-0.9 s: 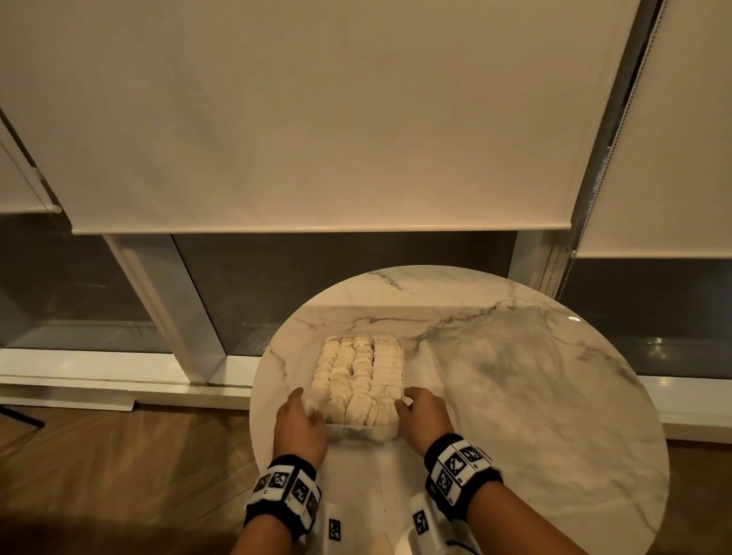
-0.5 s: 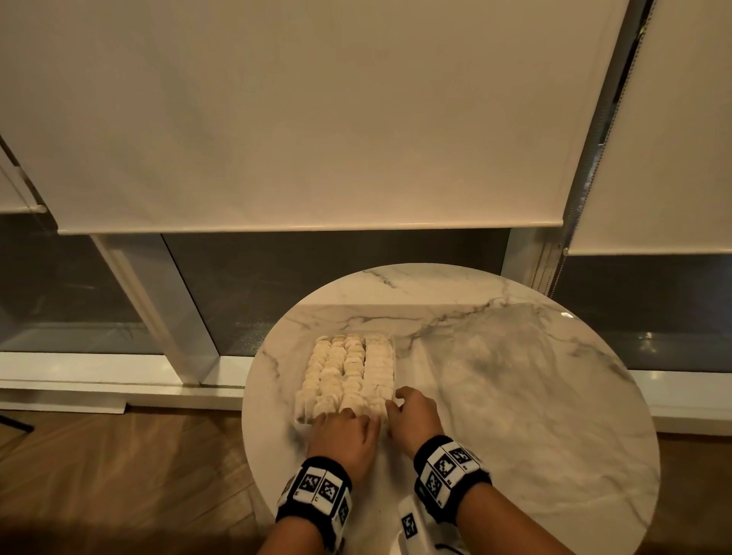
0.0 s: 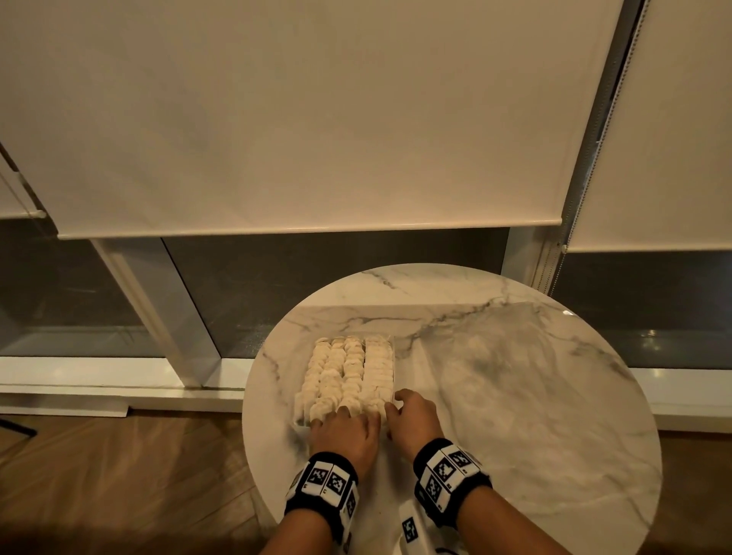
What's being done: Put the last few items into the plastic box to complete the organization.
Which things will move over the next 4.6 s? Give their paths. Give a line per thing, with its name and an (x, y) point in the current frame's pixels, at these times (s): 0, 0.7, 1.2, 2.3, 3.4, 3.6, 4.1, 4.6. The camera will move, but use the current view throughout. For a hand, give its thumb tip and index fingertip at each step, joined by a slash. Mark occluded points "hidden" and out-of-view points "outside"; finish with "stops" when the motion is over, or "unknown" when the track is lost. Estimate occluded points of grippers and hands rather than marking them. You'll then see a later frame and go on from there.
clear plastic bag: (511, 398) (511, 398) (511, 398) (511, 398) (439, 406) (434, 399) (453, 400) (419, 381)
left hand: (374, 414)/(363, 425) (342, 415)/(329, 423) (343, 427)/(325, 426) (356, 416)/(358, 412) (416, 412)/(420, 405) (455, 422)/(469, 424) (432, 389)/(420, 369) (413, 401)/(416, 388)
right hand: (387, 403)/(389, 399) (363, 405)/(373, 417) (361, 428)/(366, 412) (467, 400)/(491, 364) (447, 431)/(455, 375) (445, 469)/(466, 355) (481, 405)/(476, 397) (444, 438)/(440, 386)

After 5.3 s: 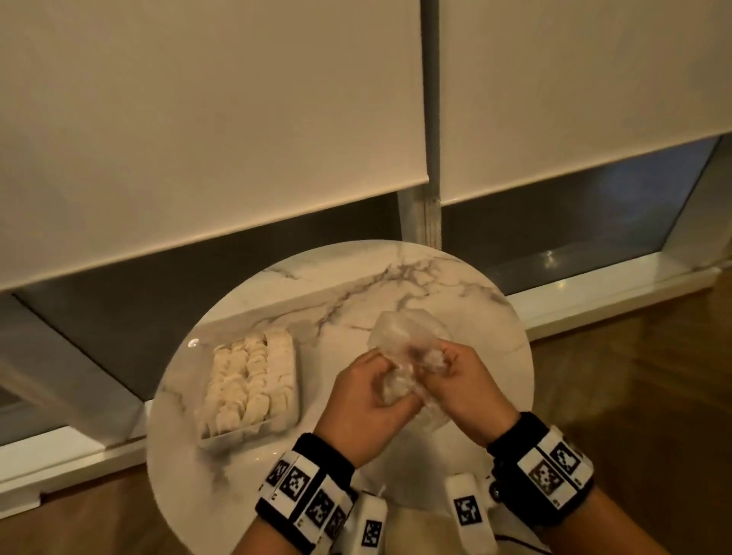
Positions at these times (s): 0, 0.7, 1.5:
clear plastic bag: (409, 360) (536, 360) (531, 458)
left hand: (427, 395)/(421, 368) (545, 351)/(553, 351) (484, 382)/(471, 347)
right hand: (409, 368)/(401, 349) (543, 360)/(539, 341) (535, 471)/(539, 470)

